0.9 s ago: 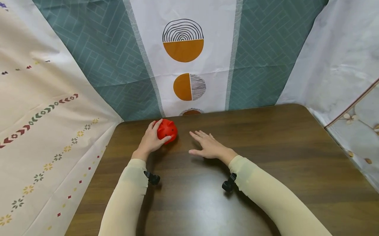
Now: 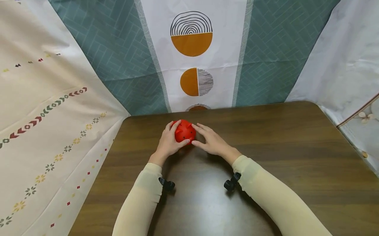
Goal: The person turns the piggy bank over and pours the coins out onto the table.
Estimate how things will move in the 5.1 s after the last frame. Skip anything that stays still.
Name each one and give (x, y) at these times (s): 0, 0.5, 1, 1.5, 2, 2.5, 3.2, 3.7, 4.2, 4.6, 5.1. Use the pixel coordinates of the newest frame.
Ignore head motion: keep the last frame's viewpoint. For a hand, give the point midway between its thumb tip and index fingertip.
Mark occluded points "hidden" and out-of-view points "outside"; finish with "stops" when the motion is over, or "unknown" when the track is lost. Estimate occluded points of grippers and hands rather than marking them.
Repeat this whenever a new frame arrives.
red piggy bank: (184, 132) (191, 136) (196, 139) (199, 141) (206, 143) (210, 143) (215, 146) stops
left hand: (183, 130) (190, 135) (194, 137) (198, 139) (206, 142) (209, 143) (214, 149) (212, 147) (211, 146) (212, 146) (215, 147)
right hand: (191, 134) (192, 133) (193, 135) (198, 137) (206, 141) (210, 141) (216, 143) (216, 145) (216, 145) (216, 143) (217, 142)

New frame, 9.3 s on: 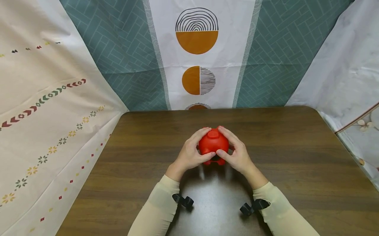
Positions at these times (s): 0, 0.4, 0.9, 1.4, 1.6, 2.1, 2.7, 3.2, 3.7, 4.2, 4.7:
black round plug: (214, 159) (213, 160) (214, 158) (217, 153) (218, 152) (219, 151) (218, 147) (218, 144) (215, 148) stops
left hand: (212, 142) (211, 140) (211, 138) (216, 146) (217, 148) (218, 147) (216, 145) (215, 143) (217, 145) (216, 144) (214, 143)
right hand: (216, 140) (213, 143) (215, 141) (220, 138) (220, 137) (221, 135) (222, 135) (218, 138) (216, 140) (216, 140) (215, 146)

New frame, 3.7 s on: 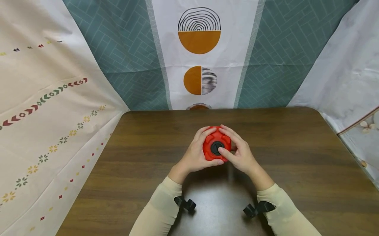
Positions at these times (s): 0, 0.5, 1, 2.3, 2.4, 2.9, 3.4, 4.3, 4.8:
black round plug: (217, 148) (217, 148) (216, 146) (219, 146) (219, 146) (218, 146) (220, 146) (222, 145) (228, 142)

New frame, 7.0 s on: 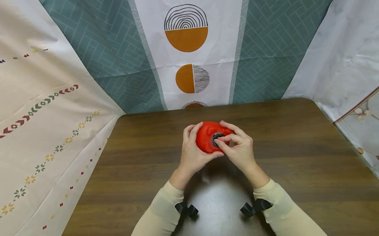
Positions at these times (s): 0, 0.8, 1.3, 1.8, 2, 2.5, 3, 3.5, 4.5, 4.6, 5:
left hand: (211, 137) (212, 137) (212, 137) (212, 138) (212, 138) (212, 137) (214, 139) (208, 138) (206, 135) (205, 134) (203, 134)

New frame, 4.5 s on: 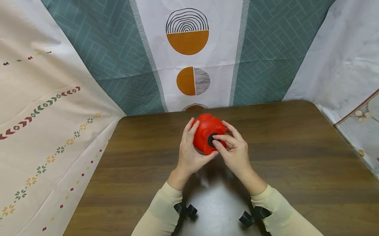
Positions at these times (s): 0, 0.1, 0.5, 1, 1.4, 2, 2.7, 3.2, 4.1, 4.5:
black round plug: (214, 140) (214, 140) (214, 142) (215, 141) (214, 143) (213, 147) (214, 145) (215, 144) (220, 140) (232, 132)
right hand: (212, 141) (212, 140) (212, 141) (213, 140) (212, 143) (211, 147) (212, 145) (213, 143) (219, 139) (231, 131)

